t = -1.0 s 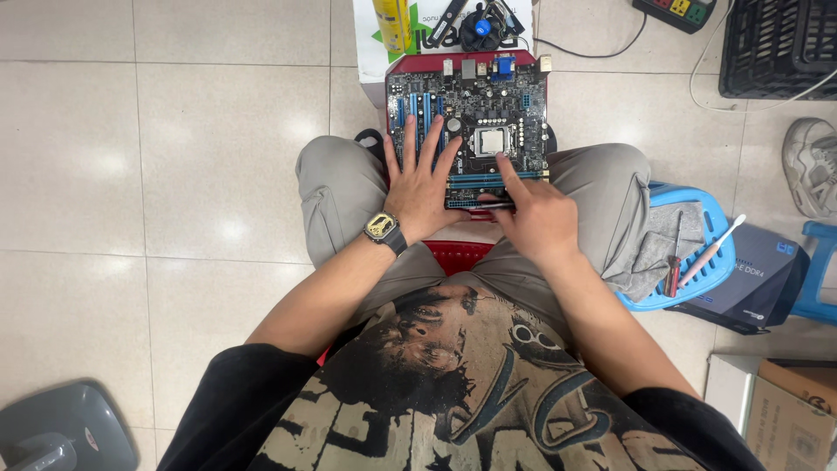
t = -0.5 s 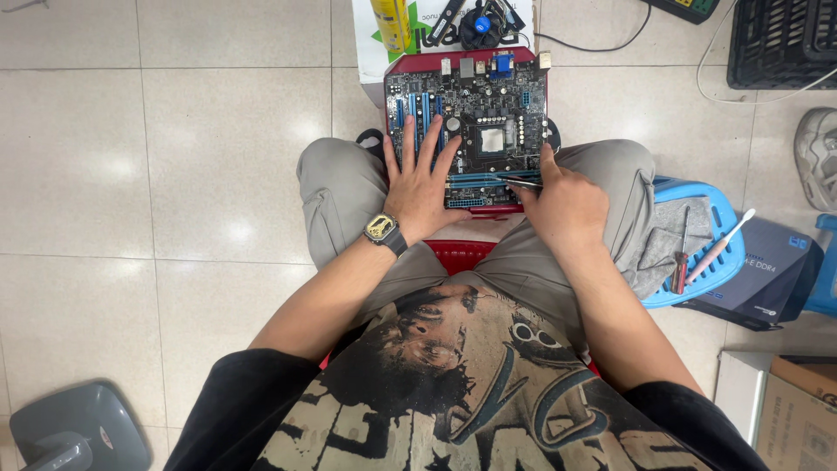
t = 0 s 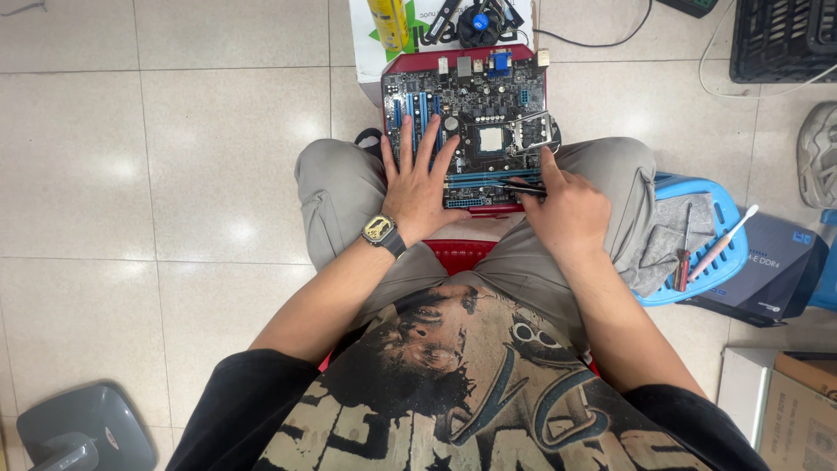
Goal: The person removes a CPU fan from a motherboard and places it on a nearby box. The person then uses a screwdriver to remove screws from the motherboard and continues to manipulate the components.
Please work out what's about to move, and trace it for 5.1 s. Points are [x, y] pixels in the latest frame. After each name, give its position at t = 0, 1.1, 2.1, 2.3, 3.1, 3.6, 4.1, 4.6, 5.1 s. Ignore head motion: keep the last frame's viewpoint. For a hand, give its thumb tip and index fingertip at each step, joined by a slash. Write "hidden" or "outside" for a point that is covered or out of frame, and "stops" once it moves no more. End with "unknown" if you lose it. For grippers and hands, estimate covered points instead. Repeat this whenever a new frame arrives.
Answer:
metal tweezers: [524, 188] [526, 155] [515, 164] [515, 164] [515, 163] [515, 159] [517, 165] [518, 179] [501, 166]
left hand: [466, 216]/[459, 138] [482, 210]/[470, 146] [481, 211]/[469, 147] [481, 210]/[469, 146] [481, 210]/[468, 143] [481, 211]/[481, 145] [482, 210]/[462, 132] stops
right hand: [519, 192]/[547, 154] [536, 165]/[544, 152] [522, 183]/[530, 172] [524, 184]/[531, 170] [525, 180]/[528, 167] [526, 175]/[530, 171] [529, 178]/[529, 174] [526, 186]/[527, 170] [510, 183]/[514, 173]

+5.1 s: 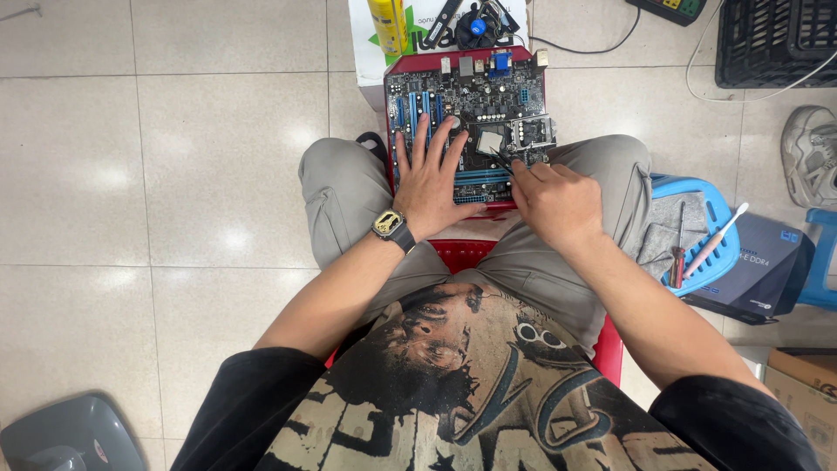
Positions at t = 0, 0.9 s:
square CPU chip: [489, 143] [554, 130]
metal tweezers: [505, 162] [588, 150]
right hand: [513, 179]/[517, 169] [604, 166]/[600, 155]

